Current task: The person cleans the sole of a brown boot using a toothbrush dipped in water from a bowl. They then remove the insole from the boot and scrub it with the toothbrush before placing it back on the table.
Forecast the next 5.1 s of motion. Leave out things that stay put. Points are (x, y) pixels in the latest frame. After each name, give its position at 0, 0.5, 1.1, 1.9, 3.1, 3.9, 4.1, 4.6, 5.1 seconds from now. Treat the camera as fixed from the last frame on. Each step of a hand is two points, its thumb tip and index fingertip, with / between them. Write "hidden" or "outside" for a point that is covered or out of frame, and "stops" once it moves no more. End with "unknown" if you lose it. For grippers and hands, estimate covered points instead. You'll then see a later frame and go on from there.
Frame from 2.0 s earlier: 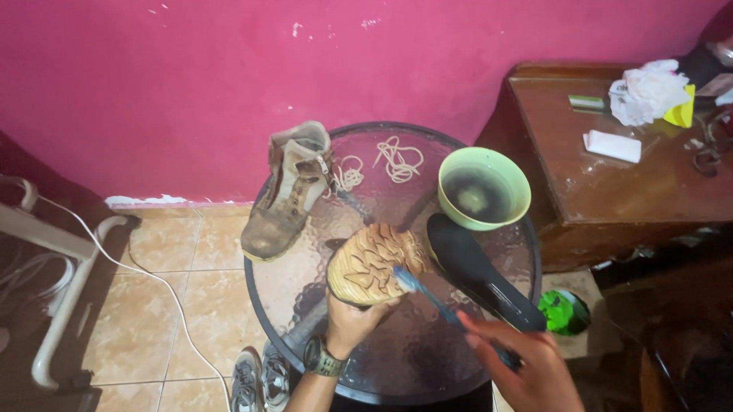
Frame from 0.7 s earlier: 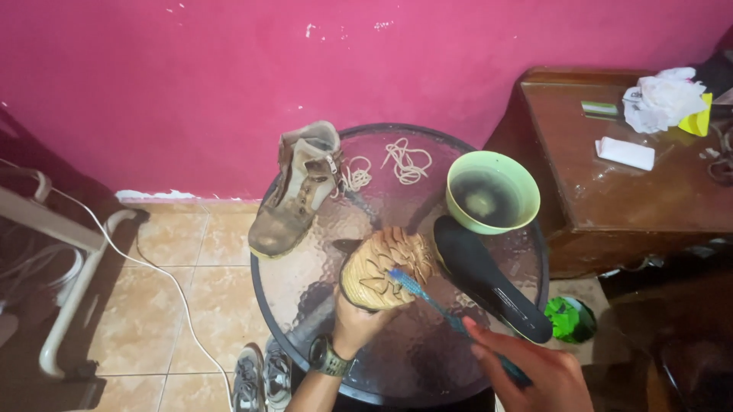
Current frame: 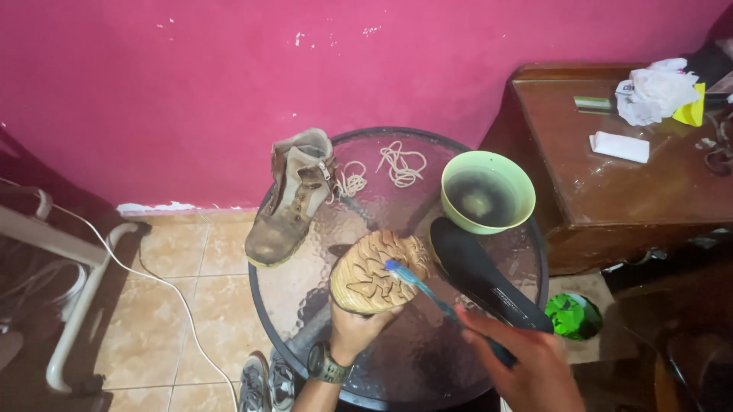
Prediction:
blue toothbrush: (444, 308) (447, 307) (460, 299) (437, 291) (452, 309) (455, 320) (467, 315) (453, 289) (453, 270)
left hand: (402, 304)/(368, 258) (403, 305)/(373, 263) (405, 306)/(377, 264) (401, 303)/(374, 264) (399, 306)/(380, 275) (398, 303)/(380, 275) (399, 301)/(377, 269) (401, 304)/(374, 267) (399, 304)/(366, 262)
right hand: (467, 338)/(459, 311) (464, 336)/(462, 312) (474, 325)/(468, 304) (452, 318)/(446, 296) (468, 338)/(462, 318) (474, 350)/(468, 326) (485, 344)/(478, 321) (467, 314)/(462, 293) (463, 286)/(457, 268)

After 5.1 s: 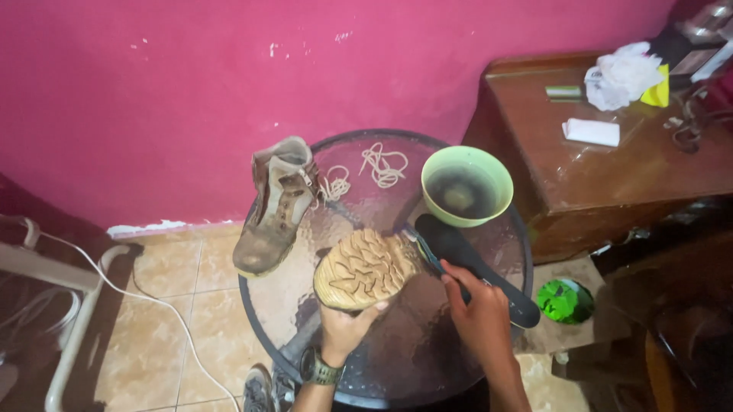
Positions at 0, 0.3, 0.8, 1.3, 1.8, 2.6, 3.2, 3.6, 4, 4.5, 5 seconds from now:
brown boot with tan sole: (363, 270) (366, 268) (380, 246) (376, 236) (380, 206) (373, 196) (376, 210) (378, 198) (370, 195) (369, 194) (358, 192)
blue toothbrush: (436, 264) (435, 270) (447, 273) (511, 230) (496, 231) (498, 222) (501, 226) (489, 196) (471, 189) (484, 192) (486, 186)
left hand: (386, 302)/(352, 264) (386, 302)/(354, 263) (390, 260)/(362, 230) (402, 246)/(361, 239) (405, 191)/(374, 198) (393, 175)/(394, 180) (409, 160)/(396, 168) (413, 237)/(336, 181) (398, 233)/(334, 194) (390, 225)/(341, 194) (378, 222)/(330, 201)
right hand: (447, 280)/(441, 263) (450, 288)/(443, 273) (459, 293)/(452, 277) (517, 251)/(521, 238) (501, 254)/(507, 238) (504, 246)/(497, 238) (506, 247)/(499, 238) (494, 205)/(490, 197) (479, 187)/(473, 187) (495, 191)/(488, 190) (497, 194)/(490, 189)

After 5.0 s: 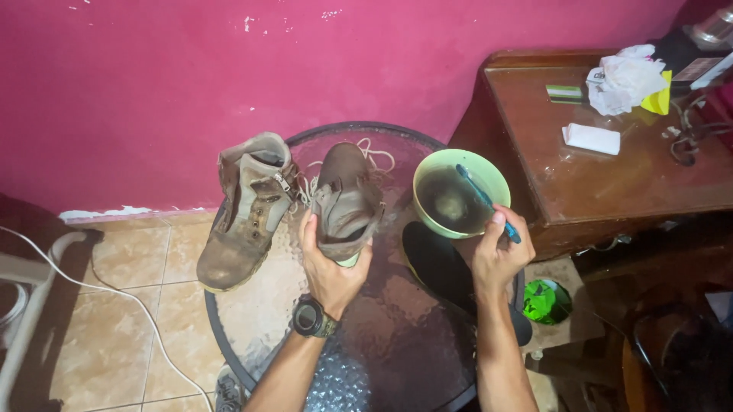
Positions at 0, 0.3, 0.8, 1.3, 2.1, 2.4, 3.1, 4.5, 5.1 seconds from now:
brown boot with tan sole: (345, 204) (348, 206) (345, 206) (344, 204) (345, 205) (347, 205) (332, 208) (333, 203) (334, 217)
blue toothbrush: (488, 203) (487, 210) (476, 209) (477, 207) (487, 210) (488, 213) (490, 208) (512, 204) (504, 202)
left hand: (366, 237)/(312, 214) (367, 238)/(316, 215) (366, 237)/(313, 213) (366, 238)/(305, 210) (373, 245)/(308, 210) (376, 245)/(313, 210) (339, 247)/(312, 209) (362, 249)/(346, 238) (362, 263)/(363, 246)
right hand: (500, 212)/(493, 206) (500, 210)/(493, 206) (484, 207)/(480, 207) (489, 210)/(483, 209) (500, 212)/(493, 211) (501, 213)/(493, 216) (506, 207)/(497, 207) (524, 210)/(516, 207) (521, 213)/(510, 209)

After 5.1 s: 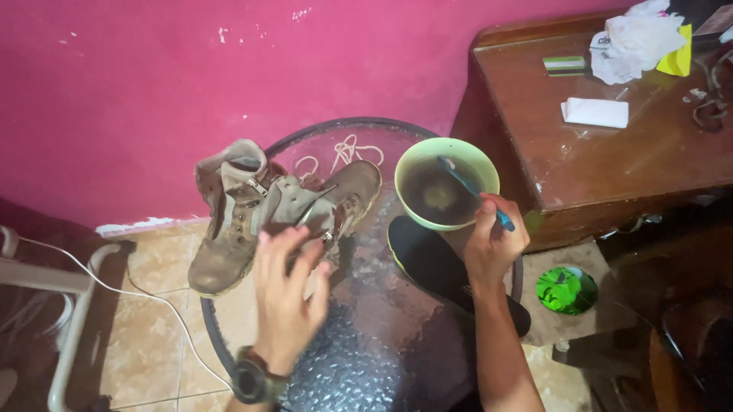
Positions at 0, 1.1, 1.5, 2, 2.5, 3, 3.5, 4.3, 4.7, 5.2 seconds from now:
blue toothbrush: (475, 192) (473, 189) (474, 199) (478, 219) (480, 229) (394, 343) (363, 343) (390, 335) (440, 297) (434, 300)
black insole: (442, 270) (406, 310) (407, 327) (409, 327) (399, 300) (400, 304) (401, 298) (397, 300) (397, 298) (395, 310)
left hand: (321, 266)/(321, 248) (356, 325)/(331, 273) (348, 351)/(342, 319) (329, 340)/(333, 318) (324, 336)/(317, 314) (327, 336)/(318, 319) (334, 338)/(323, 325) (335, 340)/(323, 328) (337, 337)/(324, 328) (337, 336)/(326, 309)
right hand: (492, 203)/(484, 199) (490, 200)/(484, 194) (489, 201)/(486, 201) (496, 231)/(489, 220) (483, 270)/(477, 240) (416, 371)/(405, 343) (388, 377)/(374, 349) (416, 370)/(402, 339) (461, 335)/(454, 334) (453, 334)/(444, 315)

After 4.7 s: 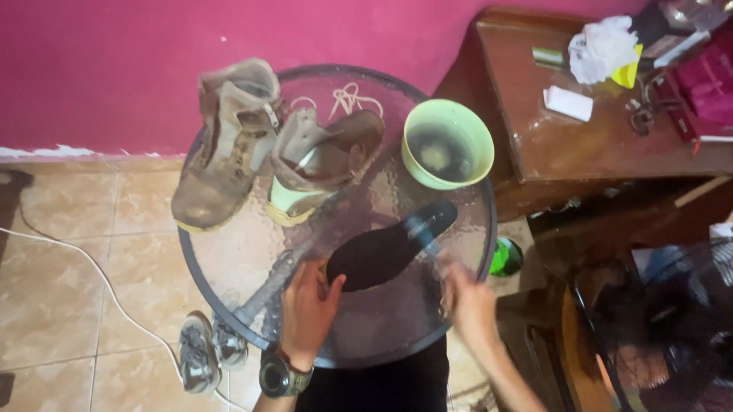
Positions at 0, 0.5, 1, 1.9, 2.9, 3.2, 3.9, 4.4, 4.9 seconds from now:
blue toothbrush: (433, 248) (429, 250) (453, 243) (399, 256) (381, 276) (381, 281) (388, 290) (444, 248) (451, 243)
left hand: (343, 278)/(330, 269) (344, 277)/(332, 251) (342, 275)/(330, 250) (347, 289)/(334, 256) stops
right hand: (450, 282)/(443, 281) (445, 280)/(437, 264) (465, 271)/(462, 252) (422, 287)/(411, 262) (411, 308)/(391, 283) (410, 313)/(394, 285) (403, 295)/(400, 323) (459, 277)/(454, 259) (474, 282)/(462, 256)

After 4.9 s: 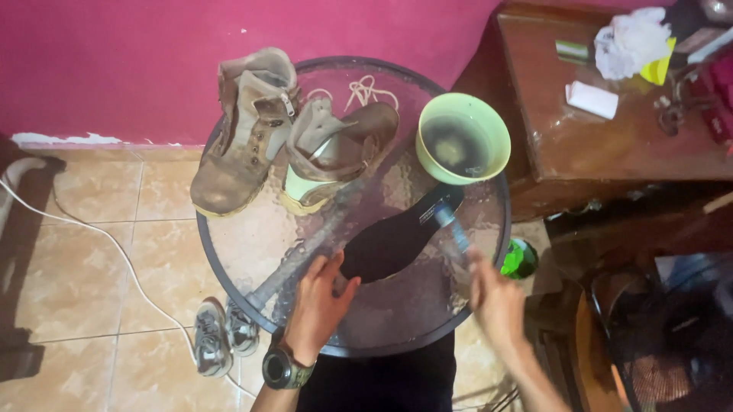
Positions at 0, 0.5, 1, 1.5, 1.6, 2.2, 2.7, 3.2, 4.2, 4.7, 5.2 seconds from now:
blue toothbrush: (460, 238) (446, 252) (409, 290) (389, 291) (407, 272) (438, 224) (413, 233) (400, 249) (445, 233) (436, 243) (403, 261)
black insole: (400, 238) (397, 239) (398, 237) (396, 236) (397, 237) (396, 236) (395, 238) (396, 237) (390, 251) (388, 254) (393, 249)
left hand: (357, 279)/(342, 249) (354, 279)/(340, 250) (355, 277)/(341, 249) (355, 278)/(340, 250) (356, 278)/(341, 250) (356, 279)/(340, 249) (356, 278)/(340, 249) (357, 281)/(342, 256) (389, 287)/(361, 255) stops
right hand: (483, 278)/(472, 251) (470, 276)/(451, 292) (436, 321)/(424, 294) (428, 323)/(406, 298) (434, 302)/(422, 278) (449, 260)/(442, 256) (443, 269)/(426, 243) (432, 279)/(414, 255) (458, 266)/(455, 244) (452, 263)/(453, 304) (437, 294)/(420, 268)

